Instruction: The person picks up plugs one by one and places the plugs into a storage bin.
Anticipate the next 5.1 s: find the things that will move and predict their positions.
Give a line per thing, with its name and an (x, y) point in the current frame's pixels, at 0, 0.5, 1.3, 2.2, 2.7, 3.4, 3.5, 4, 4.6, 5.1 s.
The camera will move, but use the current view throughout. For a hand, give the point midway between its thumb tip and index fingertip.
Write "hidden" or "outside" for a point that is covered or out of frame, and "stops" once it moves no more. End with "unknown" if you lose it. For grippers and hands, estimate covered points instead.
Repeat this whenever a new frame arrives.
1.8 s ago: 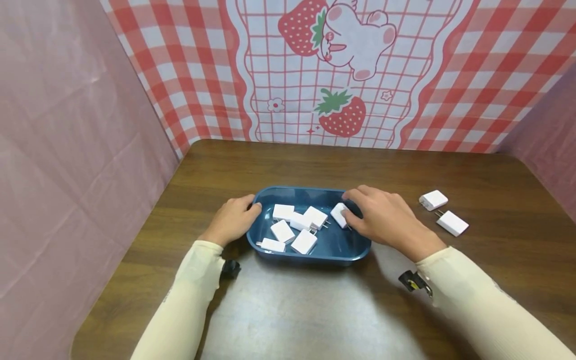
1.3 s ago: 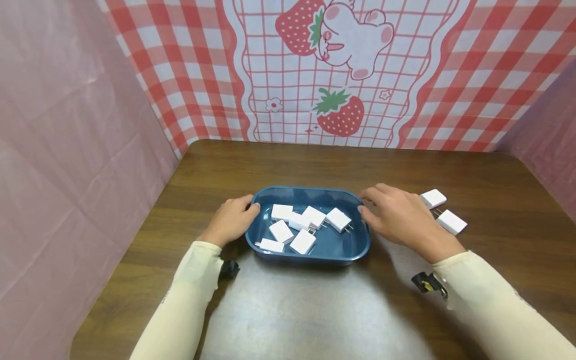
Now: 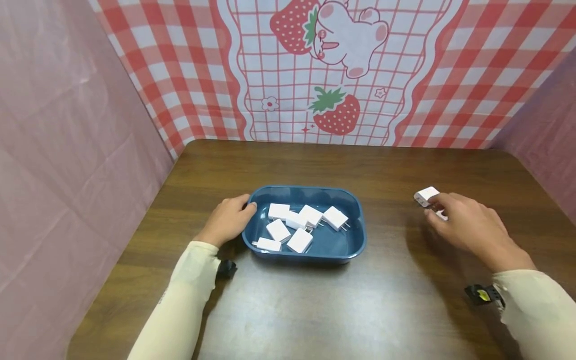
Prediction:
white charger plug: (442, 215) (445, 217) (445, 218) (448, 219) (449, 221) (443, 214) (440, 214) (423, 217) (412, 211) (380, 226)
right hand: (429, 210) (447, 211) (446, 216) (450, 218) (450, 219) (445, 215) (442, 214) (425, 219) (416, 215) (384, 228)

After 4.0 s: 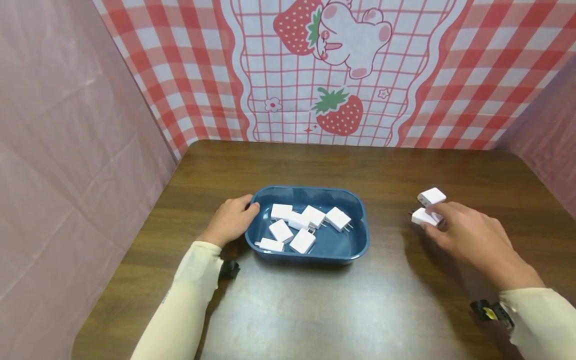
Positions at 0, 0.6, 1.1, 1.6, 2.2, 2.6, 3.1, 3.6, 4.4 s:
white charger plug: (426, 218) (415, 212) (384, 226) (357, 232) (329, 238) (336, 242) stops
right hand: (428, 220) (419, 216) (387, 229) (359, 235) (334, 234) (338, 237) (340, 233) (364, 220) (404, 222)

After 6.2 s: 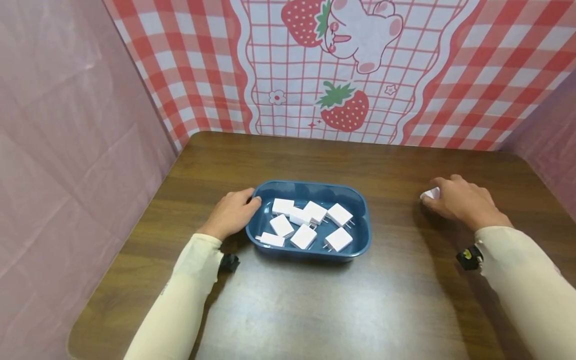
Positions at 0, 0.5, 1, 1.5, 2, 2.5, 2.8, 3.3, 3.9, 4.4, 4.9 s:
white charger plug: (431, 195) (432, 196) (434, 199) (434, 204) (428, 202) (415, 203) (412, 204) (405, 204) (386, 208) (362, 212) (341, 216)
right hand: (431, 190) (431, 193) (433, 196) (433, 201) (426, 201) (415, 205) (412, 205) (405, 206) (385, 208) (362, 213) (341, 217)

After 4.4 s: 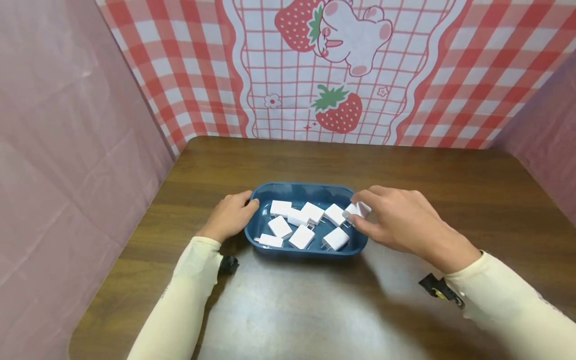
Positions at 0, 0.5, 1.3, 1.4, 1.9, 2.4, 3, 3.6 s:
white charger plug: (356, 211) (336, 215) (321, 220) (321, 221) (319, 226) (321, 232) stops
right hand: (356, 212) (336, 216) (324, 221) (324, 222) (319, 226) (317, 229) (333, 221) (365, 214)

